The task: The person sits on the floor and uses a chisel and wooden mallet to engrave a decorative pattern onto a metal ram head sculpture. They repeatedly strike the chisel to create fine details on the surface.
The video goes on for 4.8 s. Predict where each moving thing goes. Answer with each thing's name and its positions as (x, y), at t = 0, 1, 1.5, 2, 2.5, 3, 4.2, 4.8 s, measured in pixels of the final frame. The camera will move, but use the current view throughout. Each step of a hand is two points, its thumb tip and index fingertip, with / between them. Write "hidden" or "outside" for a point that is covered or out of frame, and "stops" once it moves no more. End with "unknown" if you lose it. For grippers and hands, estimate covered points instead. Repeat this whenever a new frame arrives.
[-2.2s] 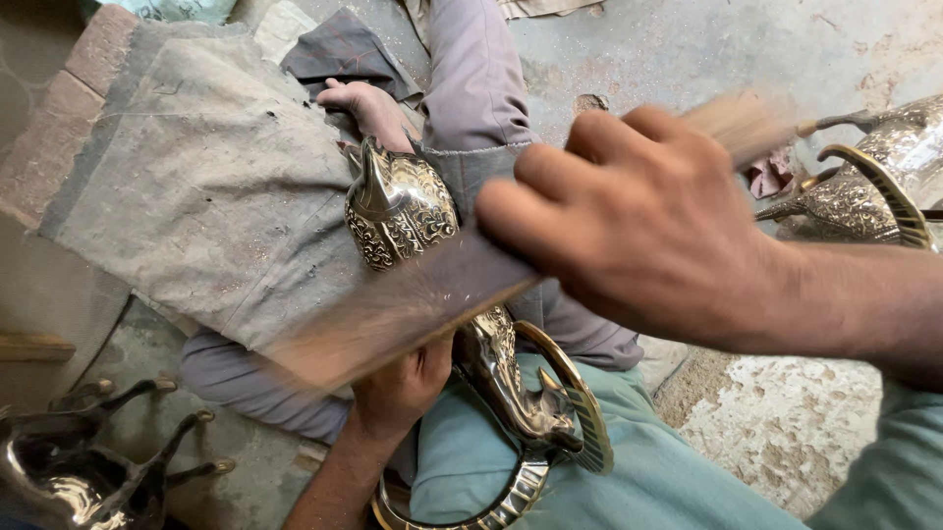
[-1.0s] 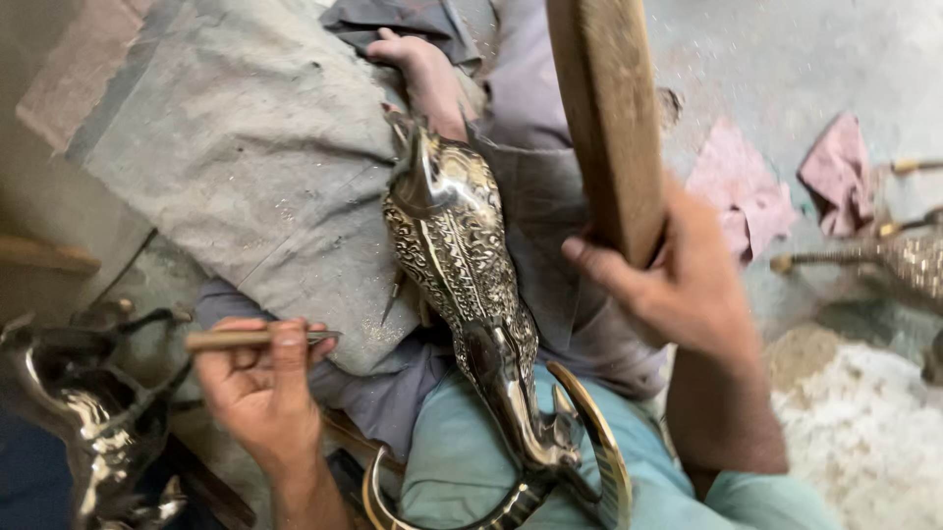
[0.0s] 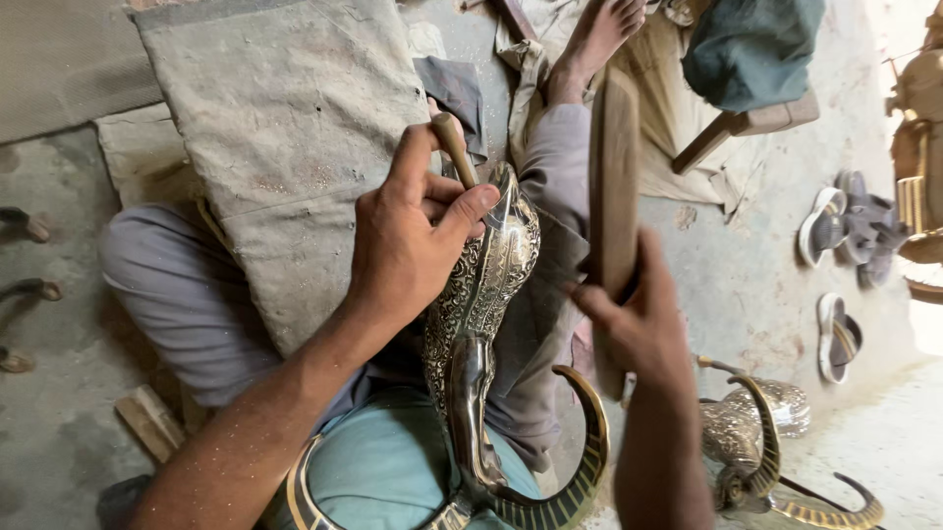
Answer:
wooden mallet stick: (614, 228) (729, 102) (705, 93) (716, 90) (718, 95) (713, 122) (718, 126) (710, 115)
small engraving chisel: (461, 159) (487, 170) (486, 165) (490, 176) (487, 176) (491, 198) stops
left hand: (491, 186)/(455, 151) (511, 200)/(483, 135) (511, 195)/(483, 143) (511, 199)/(489, 155) (510, 205)/(483, 165) (506, 213)/(486, 159) (504, 226)/(484, 178) (502, 227)/(483, 192)
right hand: (576, 286)/(608, 227) (758, 122)/(703, 35) (758, 147)/(711, 58) (776, 150)/(724, 48) (783, 144)/(749, 42) (770, 130)/(728, 57) (772, 152)/(748, 86) (752, 156)/(708, 94)

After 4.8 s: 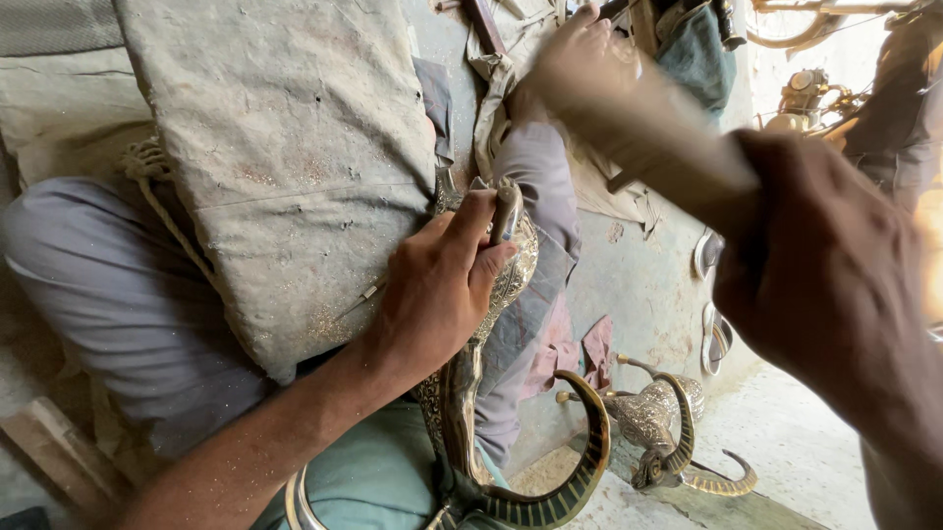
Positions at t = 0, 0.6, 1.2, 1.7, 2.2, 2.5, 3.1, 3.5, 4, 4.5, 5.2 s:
wooden mallet stick: (715, 177) (696, 221) (778, 242) (663, 332) (714, 274) (616, 289) (637, 270) (653, 276) (595, 303) (563, 304) (657, 225)
small engraving chisel: (502, 216) (501, 239) (512, 244) (524, 250) (513, 279) hidden hidden hidden (479, 223) (505, 231) (487, 245)
left hand: (511, 247)/(498, 212) (508, 262)/(507, 194) (512, 273)/(518, 225) (521, 276)/(533, 235) (505, 296)/(516, 263) (507, 301)/(522, 279) (512, 300)/(521, 270) (513, 295)/(518, 271) (510, 239)/(488, 216) (526, 258)/(512, 214) (508, 264)/(497, 216)
right hand: (741, 215)/(719, 160) (741, 239)/(732, 183) (685, 297)/(731, 260) (615, 345)/(640, 338) (629, 296)/(648, 287) (629, 287)/(640, 268) (641, 285)/(665, 260) (664, 293)/(678, 259) (566, 330)/(583, 308) (521, 328)/(527, 318) (695, 257)/(694, 180)

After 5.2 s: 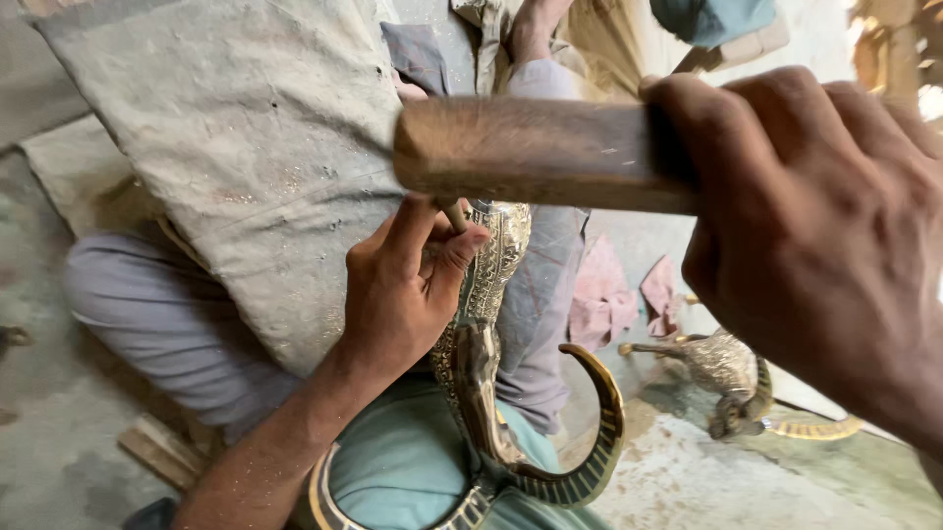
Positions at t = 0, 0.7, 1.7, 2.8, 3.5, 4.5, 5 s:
wooden mallet stick: (648, 155) (671, 165) (675, 192) (658, 226) (653, 255) (704, 218) (685, 250)
small engraving chisel: (457, 218) (467, 212) hidden hidden hidden (477, 263) hidden
left hand: (484, 234)/(463, 183) (491, 231)/(468, 205) (491, 242)/(471, 218) (493, 256)/(476, 232) (499, 300)/(457, 253) (495, 270)/(476, 248) (503, 288)/(486, 264)
right hand: (707, 184)/(682, 88) (743, 210)/(706, 109) (736, 217)/(692, 136) (714, 246)/(678, 163) (689, 245)/(654, 156) (742, 238)/(702, 176) (723, 247)/(685, 189)

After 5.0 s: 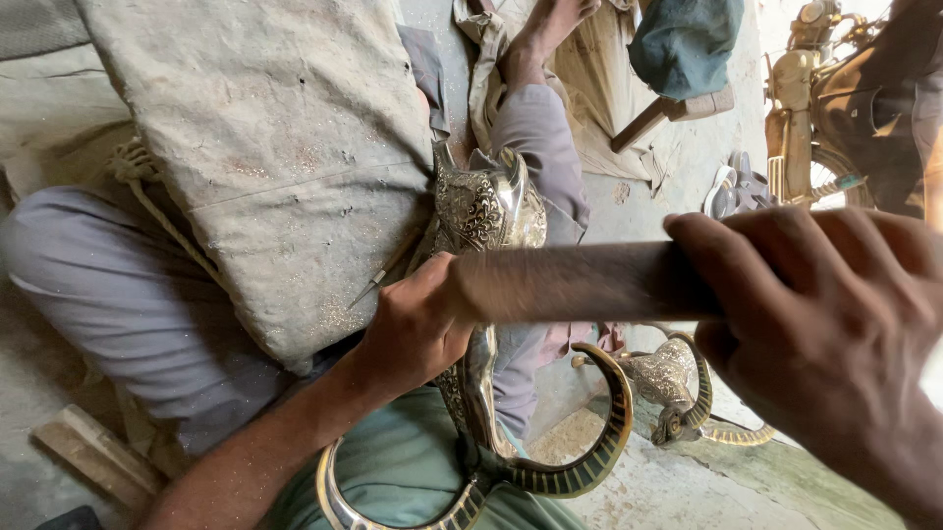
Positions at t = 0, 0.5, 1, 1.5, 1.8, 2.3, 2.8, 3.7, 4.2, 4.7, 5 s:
wooden mallet stick: (678, 280) (666, 276) (672, 275) (669, 276) (666, 281) (652, 273) (645, 285) (632, 282) (634, 280) (689, 224) (675, 243)
small engraving chisel: hidden hidden hidden hidden hidden hidden hidden hidden hidden (315, 260) (239, 291)
left hand: (494, 301)/(487, 275) (479, 301)/(491, 269) (482, 300)/(485, 255) (472, 299)/(477, 271) (465, 301)/(469, 280) (462, 306)/(455, 290) (460, 305)/(473, 296) (463, 322)/(462, 296) (470, 327)/(463, 291) (351, 268)/(316, 248) (269, 285)/(230, 274)
right hand: (706, 280)/(687, 226) (696, 278)/(674, 236) (679, 271)/(682, 222) (682, 275)/(685, 242) (673, 280)/(673, 232) (682, 284)/(675, 242) (671, 287)/(672, 242) (656, 299)/(647, 238) (663, 297)/(644, 231) (657, 260)/(678, 246) (511, 327)/(530, 306)

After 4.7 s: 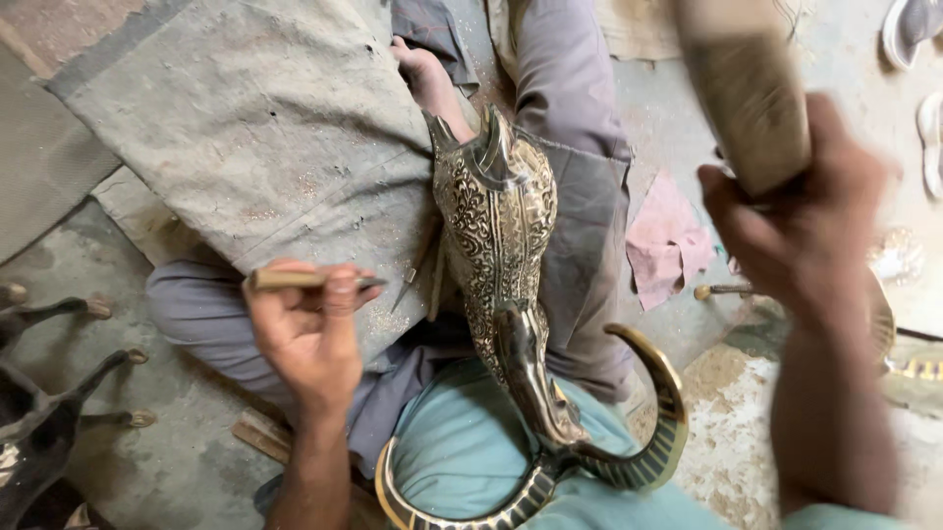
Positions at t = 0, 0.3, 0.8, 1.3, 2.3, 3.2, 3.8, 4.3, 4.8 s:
wooden mallet stick: (754, 110) (734, 143) (703, 194) (675, 241) hidden hidden hidden (715, 167) (672, 131)
small engraving chisel: (312, 280) (275, 315) (318, 288) (461, 81) (451, 200) (445, 347) (377, 303) (481, 259) (474, 275)
engraved metal ram sculpture: (504, 287) (504, 287) (504, 287) (523, 288) (699, 217) (466, 197) (464, 185) stops
left hand: (346, 279)/(313, 268) (296, 304)/(266, 302) (345, 283)/(317, 266) (469, 95)/(473, 104) (469, 248)/(487, 235) (452, 351)/(447, 352) (419, 308)/(376, 287) (512, 292)/(477, 246) (505, 306)/(472, 257)
right hand: (714, 171)/(746, 144) (592, 264)/(614, 237) (706, 249)/(650, 245) (657, 455)/(620, 455) (905, 182)/(942, 90) unknown

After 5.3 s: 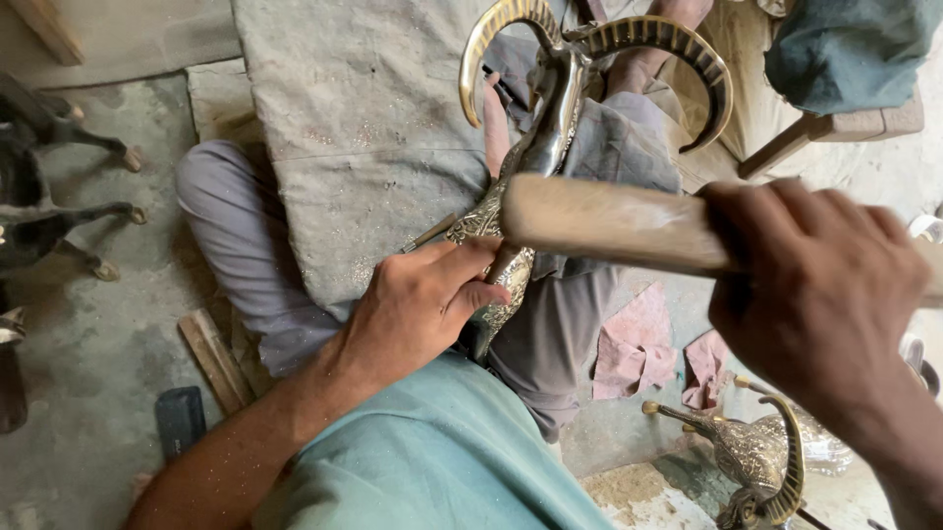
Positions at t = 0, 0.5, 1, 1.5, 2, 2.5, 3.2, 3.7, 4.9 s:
wooden mallet stick: (707, 236) (689, 224) (696, 245) (695, 248) (655, 284) (679, 279) (675, 260) (652, 268) (676, 250)
small engraving chisel: (500, 265) (498, 267) (501, 282) (496, 278) (491, 295) (480, 294) (467, 292) (459, 292) (478, 286)
left hand: (508, 292)/(502, 245) (501, 298)/(501, 254) (498, 306)/(499, 255) (491, 306)/(494, 264) (485, 312)/(492, 261) (483, 305)/(478, 269) (477, 310)/(469, 279) (474, 309)/(463, 276) (494, 309)/(481, 278)
right hand: (710, 244)/(718, 193) (707, 257)/(707, 209) (695, 264)/(699, 221) (679, 277)/(688, 236) (676, 264)/(676, 233) (674, 266)/(670, 245) (672, 271)/(674, 240) (684, 274)/(668, 238) (679, 266)/(676, 237)

